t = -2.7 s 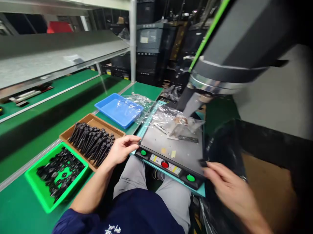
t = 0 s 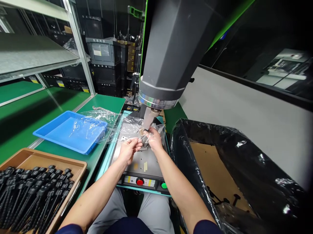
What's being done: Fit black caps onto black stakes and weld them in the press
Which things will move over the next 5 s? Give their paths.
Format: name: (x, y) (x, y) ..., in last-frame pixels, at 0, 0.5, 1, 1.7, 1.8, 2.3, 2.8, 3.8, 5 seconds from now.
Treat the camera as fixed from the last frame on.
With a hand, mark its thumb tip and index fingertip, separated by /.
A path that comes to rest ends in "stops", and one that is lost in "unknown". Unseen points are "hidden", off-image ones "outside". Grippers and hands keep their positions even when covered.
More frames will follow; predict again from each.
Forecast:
black plastic stake: (146, 136) (145, 136) (146, 138) (146, 138) (146, 138) (146, 138) (146, 138) (146, 138) (146, 144)
left hand: (138, 138)/(137, 139) (138, 138)/(137, 139) (142, 139)/(140, 140) (141, 140)/(140, 141) (141, 141)/(140, 141) (117, 172)/(110, 161) (115, 174)/(111, 162) (134, 153)/(134, 149) (137, 136)/(138, 139)
right hand: (144, 131)/(145, 128) (145, 132)/(144, 130) (161, 136)/(156, 136) (159, 139)/(160, 139) (162, 139)/(162, 139) (168, 179)/(175, 171) (167, 185)/(173, 172) (156, 167)/(156, 161) (148, 143)/(147, 139)

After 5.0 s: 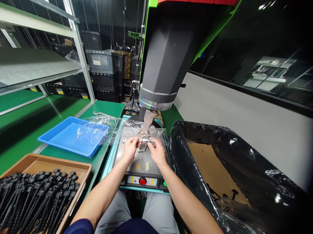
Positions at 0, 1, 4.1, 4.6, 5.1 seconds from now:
black plastic stake: (147, 143) (141, 170) hidden hidden hidden
black plastic stake: hidden hidden hidden (154, 174) (143, 182)
small black cap: hidden hidden (95, 184) (140, 172) (135, 176)
left hand: (139, 136)/(140, 140) (143, 175)/(143, 174) (92, 190)/(91, 185) (140, 176)/(135, 171) (134, 180)/(131, 175)
right hand: (149, 143)/(148, 139) (140, 170)/(137, 167) unknown

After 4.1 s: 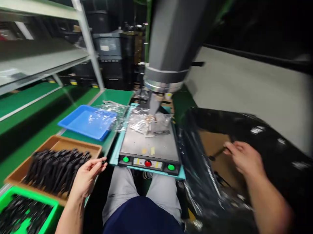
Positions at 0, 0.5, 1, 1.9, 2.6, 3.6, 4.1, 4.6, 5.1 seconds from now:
black plastic stake: hidden (158, 156) (147, 163) (148, 168) (150, 163) (148, 139) (153, 122) stops
small black cap: (105, 160) (145, 154) (140, 157) (142, 159) (147, 154) (146, 130) (153, 118) stops
left hand: (102, 164)/(102, 161) (144, 156)/(140, 152) (139, 159)/(136, 155) (140, 163)/(139, 160) (144, 160)/(147, 155) (140, 125)/(140, 125) (142, 123)/(141, 124) stops

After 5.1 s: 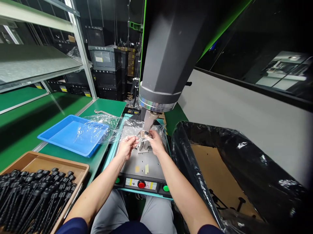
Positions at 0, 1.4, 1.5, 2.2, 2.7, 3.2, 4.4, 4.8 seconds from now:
left hand: (136, 137)/(134, 138) (136, 139)/(133, 140) (136, 139)/(134, 140) (138, 139)/(136, 140) (136, 145)/(137, 147) (113, 175)/(107, 166) (118, 166)/(117, 160) (135, 148)/(135, 149)
right hand: (146, 135)/(148, 131) (163, 138)/(163, 135) (156, 137)/(156, 133) (142, 140)/(144, 130) (143, 141)/(147, 127) (170, 177)/(177, 169) (167, 180)/(169, 173) (144, 157)/(143, 150)

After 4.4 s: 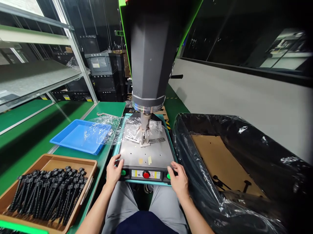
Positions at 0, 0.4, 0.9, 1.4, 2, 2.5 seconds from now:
black plastic stake: (145, 135) (145, 135) (145, 135) (145, 133) (146, 153) (140, 161)
small black cap: hidden hidden hidden hidden (146, 152) (139, 152)
left hand: (123, 160)/(121, 155) (136, 142)/(137, 143) (138, 134)/(137, 136) (137, 131)/(136, 132) (141, 154)/(139, 149) (143, 163)/(143, 162)
right hand: (169, 167)/(170, 162) (146, 150)/(144, 144) (148, 135)/(150, 128) (145, 128)/(143, 125) (145, 155)/(146, 148) (140, 158)/(136, 156)

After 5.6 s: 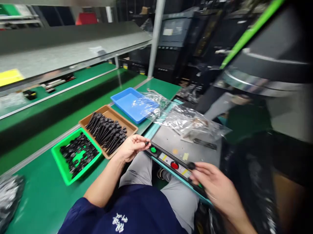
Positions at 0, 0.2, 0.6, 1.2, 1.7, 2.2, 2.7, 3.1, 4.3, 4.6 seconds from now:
black plastic stake: (194, 167) (172, 157) (175, 161) (176, 162) (184, 165) (192, 162) (206, 130) (206, 125) (202, 126) (202, 126)
small black cap: (147, 143) (168, 150) (176, 157) (178, 159) (185, 160) (192, 148) (207, 127) (208, 123) (206, 121) (206, 121)
clear plastic film: (174, 117) (174, 117) (174, 117) (174, 117) (174, 117) (174, 117) (173, 113) (173, 111) (170, 108) (168, 107)
left hand: (146, 144)/(145, 140) (167, 153)/(164, 147) (174, 159)/(173, 155) (177, 162)/(175, 159) (182, 164)/(184, 161) (188, 153)/(188, 145) (177, 120)/(174, 120) (177, 118)/(174, 119) (165, 111)/(164, 113) unknown
right hand: (192, 169)/(193, 165) (173, 160)/(173, 156) (177, 161)/(174, 157) (179, 163)/(177, 160) (188, 163)/(184, 162) (196, 147)/(190, 144) (206, 129)/(207, 125) (204, 120)/(204, 118) (219, 131)/(218, 130) (210, 131)/(213, 131)

